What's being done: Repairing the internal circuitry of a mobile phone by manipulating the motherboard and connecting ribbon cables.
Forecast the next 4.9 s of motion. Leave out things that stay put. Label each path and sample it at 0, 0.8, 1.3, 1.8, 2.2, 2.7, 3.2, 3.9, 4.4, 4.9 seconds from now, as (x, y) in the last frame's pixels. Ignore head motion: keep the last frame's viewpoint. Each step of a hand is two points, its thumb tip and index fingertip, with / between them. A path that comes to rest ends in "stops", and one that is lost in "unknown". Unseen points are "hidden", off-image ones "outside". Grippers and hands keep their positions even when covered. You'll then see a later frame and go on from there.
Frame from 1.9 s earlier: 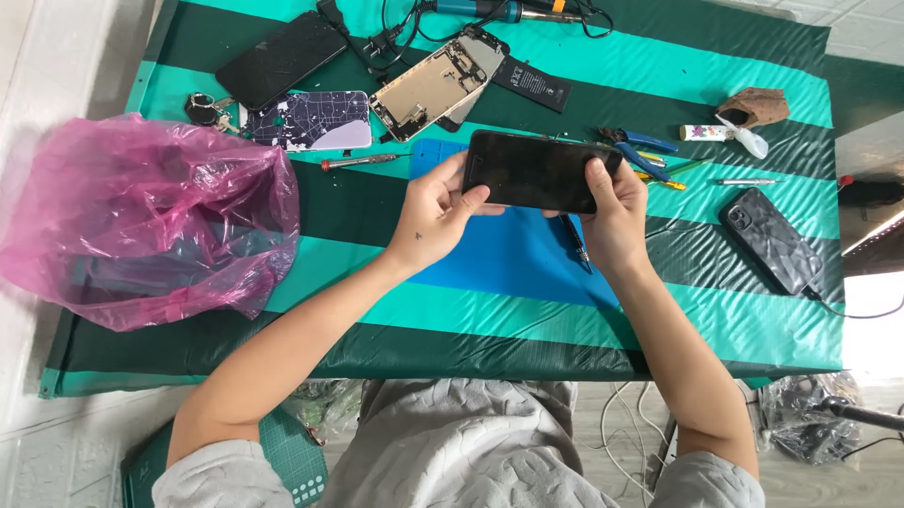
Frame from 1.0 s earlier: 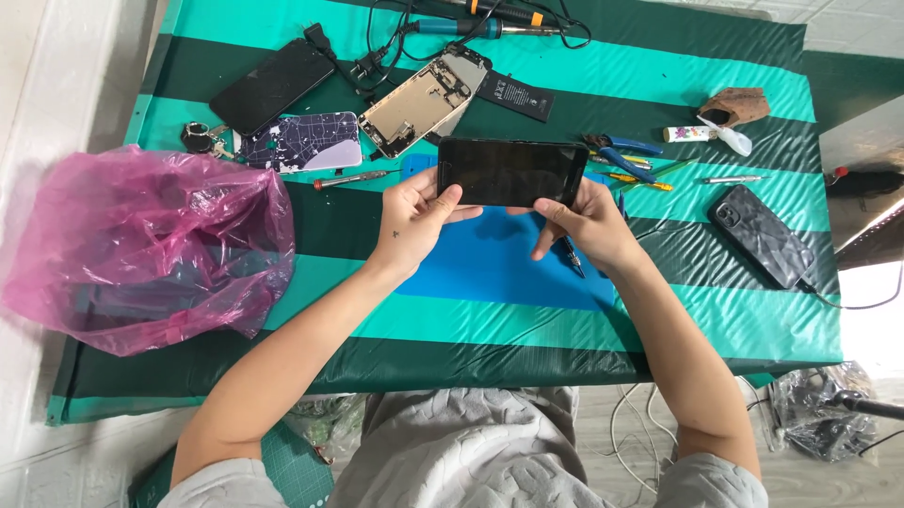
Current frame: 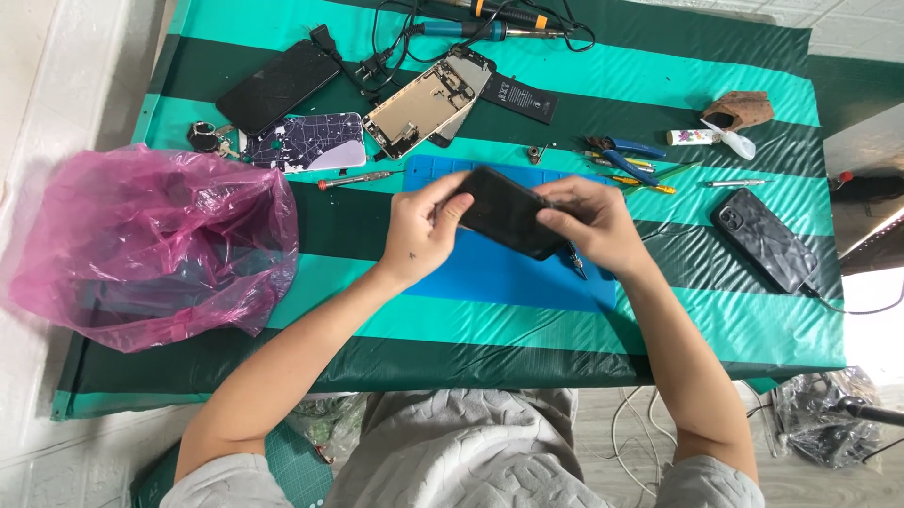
black smartphone body with circuit board: (510, 213) (501, 233) (509, 228) (512, 221) (514, 230) (501, 233) (508, 202) (500, 179) (496, 182) (517, 191)
left hand: (465, 194)/(479, 176) (481, 231)/(497, 212) (484, 223)/(503, 200) (480, 223)/(490, 209) (486, 226)/(492, 217) (474, 265)/(495, 225) (488, 221)/(466, 148) (449, 173)/(456, 154) (450, 184)/(454, 170) (457, 180)/(471, 160)
right hand: (536, 216)/(531, 193) (515, 244)/(518, 219) (550, 213)/(549, 199) (553, 223)/(553, 186) (533, 243)/(530, 227) (500, 255)/(497, 228) (524, 241)/(532, 208) (518, 225)/(524, 177) (532, 217)/(539, 163) (552, 194)/(551, 184)

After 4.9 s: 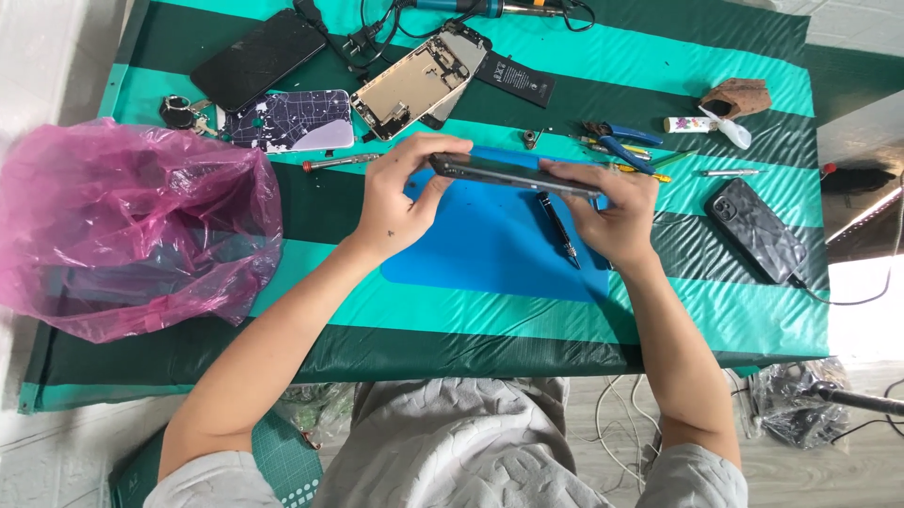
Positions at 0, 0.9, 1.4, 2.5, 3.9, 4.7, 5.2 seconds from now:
black smartphone body with circuit board: (514, 178) (525, 203) (529, 211) (541, 224) (529, 219) (535, 218) (520, 215)
black phone back cover: (514, 167) (526, 173) (535, 178) (548, 182) (535, 191) (549, 171) (532, 166)
left hand: (452, 165)/(467, 145) (441, 178)/(446, 173) (441, 179)/(458, 184) (463, 196)/(490, 202) (439, 204)/(475, 214) (453, 196)/(488, 199) (429, 185)/(474, 185)
right hand: (549, 181)/(550, 171) (569, 184)/(570, 174) (575, 178)/(580, 164) (568, 189)/(596, 140) (565, 186)/(571, 179) (566, 173)/(585, 158) (550, 181)/(573, 151)

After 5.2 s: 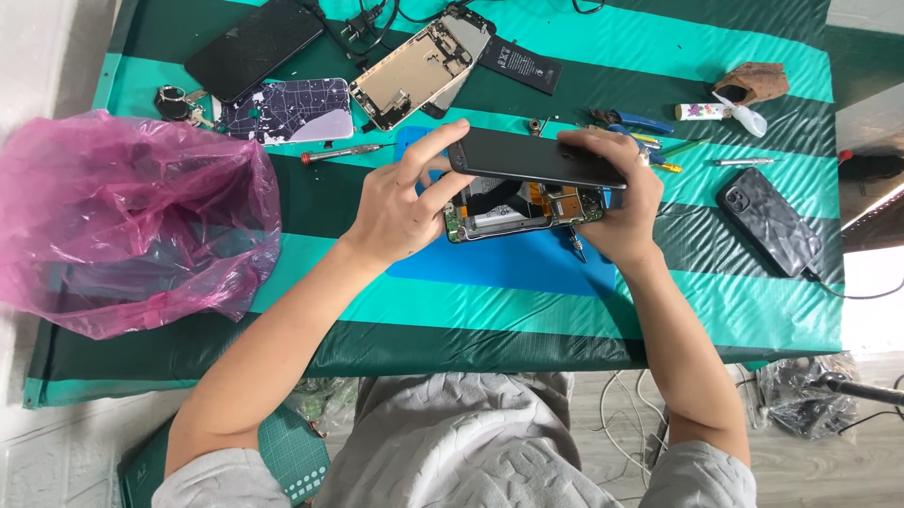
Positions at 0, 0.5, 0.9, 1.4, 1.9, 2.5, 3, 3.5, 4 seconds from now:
black smartphone body with circuit board: (524, 207) (518, 208) (503, 214) (504, 207) (522, 189) (532, 159) (484, 196) (479, 202) (478, 204)
black phone back cover: (537, 157) (521, 166) (512, 167) (586, 93) (595, 97) stops
left hand: (430, 176)/(477, 176) (432, 180)/(471, 184) (437, 175)/(471, 174) (462, 181)/(464, 190) (474, 211)/(473, 208) (499, 268)/(496, 223) (482, 200)/(496, 196) (474, 192)/(492, 186) (473, 185)/(487, 191)
right hand: (556, 172)/(580, 141) (551, 183)/(567, 163) (534, 210)/(527, 190) (606, 145)/(623, 87) (630, 120)/(644, 91) (549, 179)/(558, 125) (507, 220)/(504, 173) (500, 222)/(494, 173) (500, 222)/(492, 170)

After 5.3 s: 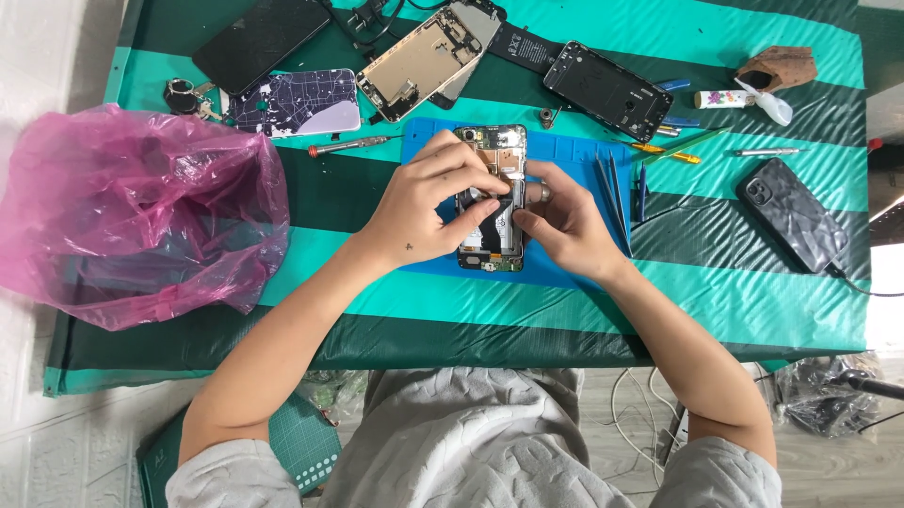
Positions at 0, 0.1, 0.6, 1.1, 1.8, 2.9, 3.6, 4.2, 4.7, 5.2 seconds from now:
left hand: (496, 194)/(503, 196) (495, 193)/(501, 196) (484, 178)/(505, 177) (480, 180)/(496, 173) (480, 171)/(497, 164) (489, 171)/(473, 147) (496, 188)/(489, 143) (502, 200)/(499, 126) (492, 188)/(492, 179) (496, 186)/(495, 186)
right hand: (513, 214)/(502, 162) (512, 214)/(502, 162) (509, 216)/(498, 162) (516, 211)/(503, 161) (517, 215)/(501, 173) (515, 219)/(500, 168) (511, 202)/(505, 204) (511, 194)/(516, 206) (517, 198)/(509, 190) (512, 206)/(503, 196)

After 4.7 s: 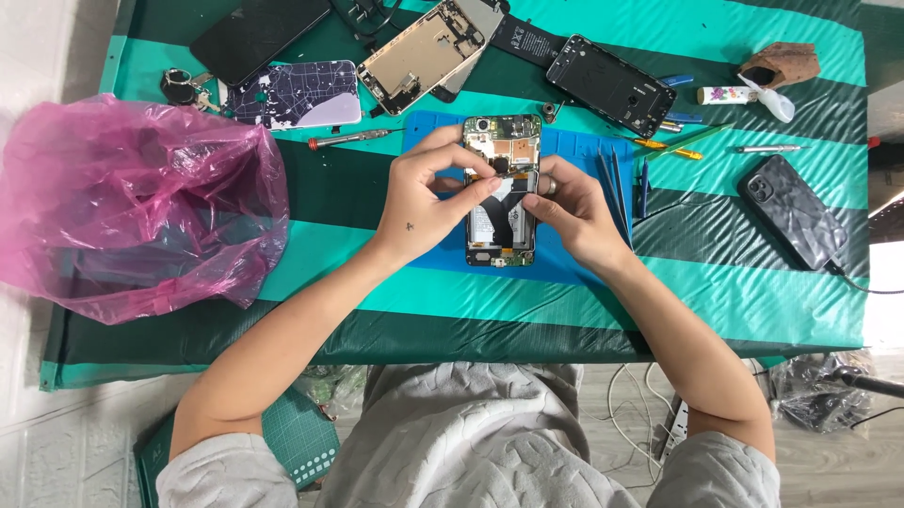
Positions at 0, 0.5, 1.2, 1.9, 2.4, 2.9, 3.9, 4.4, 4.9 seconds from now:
black smartphone body with circuit board: (501, 190) (496, 196) (490, 201) (481, 184) stops
black precision screwdriver: hidden hidden (557, 176) (576, 202) (567, 166) (544, 185) (538, 196) (534, 198) (526, 193)
left hand: (494, 183)/(494, 173) (498, 180)/(498, 180) (487, 179)/(501, 181) (464, 222)/(499, 131) (492, 219)/(517, 191) (496, 217)/(499, 192) stops
right hand: (519, 193)/(511, 185) (514, 201)/(505, 191) (506, 205)/(499, 196) (569, 205)/(578, 183) (571, 174)/(584, 131) (537, 195)/(561, 166) (518, 201)/(532, 180) (523, 206)/(542, 183) (512, 199)/(528, 173)

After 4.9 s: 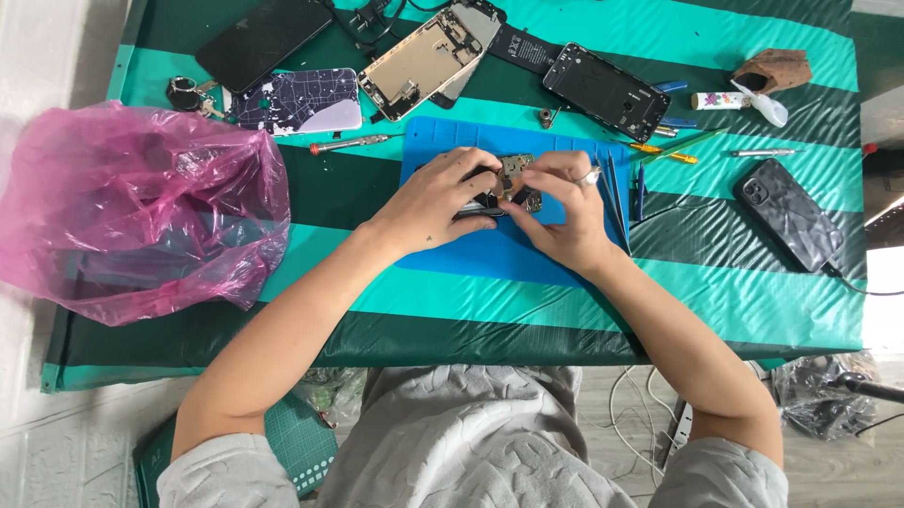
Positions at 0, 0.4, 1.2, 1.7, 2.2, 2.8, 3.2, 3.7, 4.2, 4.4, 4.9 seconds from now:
right hand: (510, 201)/(525, 174) (517, 197)/(526, 173) (517, 197)/(522, 168) (514, 199)/(524, 170) (516, 204)/(522, 169) (529, 198)/(543, 157) (517, 201)/(528, 158) (513, 209)/(530, 180) (513, 205)/(518, 178) stops

